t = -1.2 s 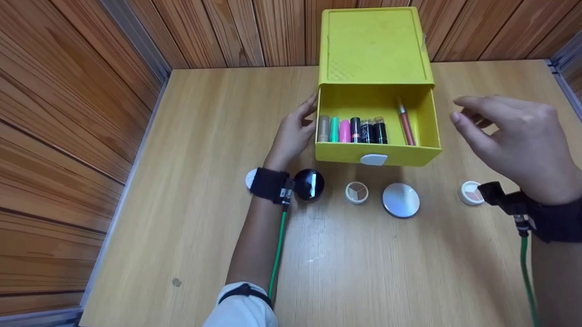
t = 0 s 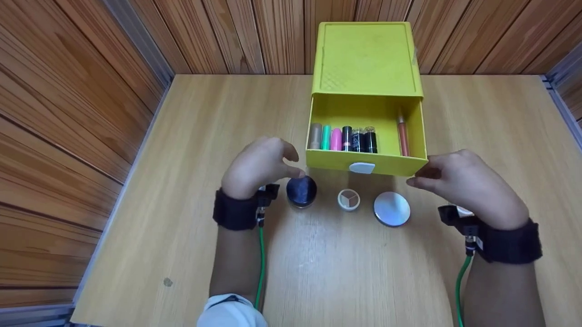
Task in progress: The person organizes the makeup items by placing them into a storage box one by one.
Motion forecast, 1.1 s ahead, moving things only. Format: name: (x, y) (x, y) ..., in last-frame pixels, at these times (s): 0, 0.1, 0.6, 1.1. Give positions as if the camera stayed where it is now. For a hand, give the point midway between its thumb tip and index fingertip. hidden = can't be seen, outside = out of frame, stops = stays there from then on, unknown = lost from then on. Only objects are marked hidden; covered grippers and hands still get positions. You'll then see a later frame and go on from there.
left hand: (305, 171) (308, 175) (314, 171) (315, 160)
right hand: (414, 178) (410, 178) (409, 175) (411, 163)

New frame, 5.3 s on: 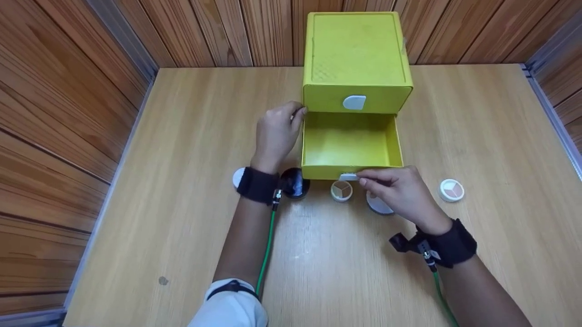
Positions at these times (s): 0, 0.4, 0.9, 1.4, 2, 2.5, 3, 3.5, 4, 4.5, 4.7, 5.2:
small round white concealer pot: (451, 190) (451, 190) (451, 190) (451, 190) (451, 189) (452, 189) (451, 187) (448, 171) (428, 153) (372, 147) (353, 150) (324, 156)

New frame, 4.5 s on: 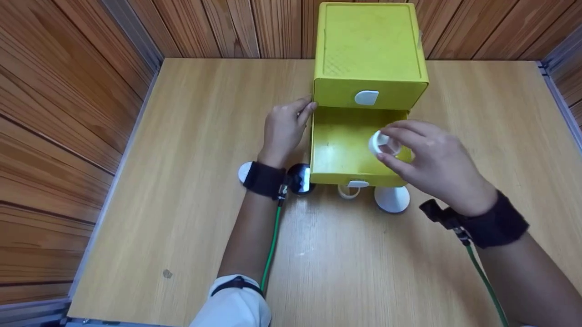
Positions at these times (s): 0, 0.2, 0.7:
small round white concealer pot: (385, 144) (365, 147) (334, 153)
right hand: (384, 146) (362, 149) (332, 152)

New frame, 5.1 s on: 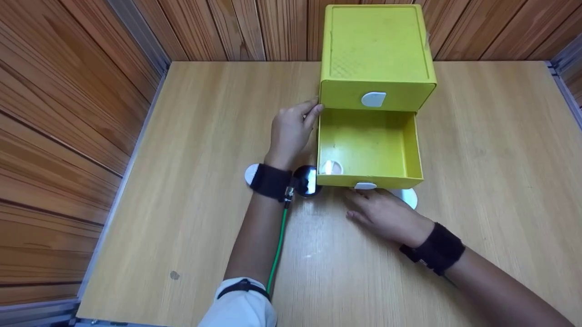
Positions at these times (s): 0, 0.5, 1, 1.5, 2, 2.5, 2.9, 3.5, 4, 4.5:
small round white concealer pot: hidden hidden (352, 201) (356, 214) (357, 220) (366, 222) (371, 216) (381, 167) (374, 147) (368, 152)
right hand: (350, 204) (352, 200) (353, 205) (353, 217) (353, 225) (362, 228) (366, 219) (371, 170) (368, 149) (362, 155)

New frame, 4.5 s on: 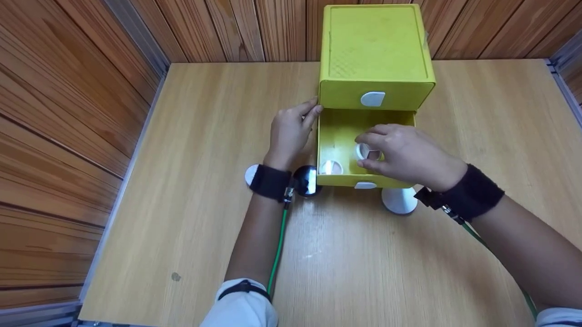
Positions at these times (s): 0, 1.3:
small round white concealer pot: (367, 152) (366, 168)
right hand: (362, 154) (363, 171)

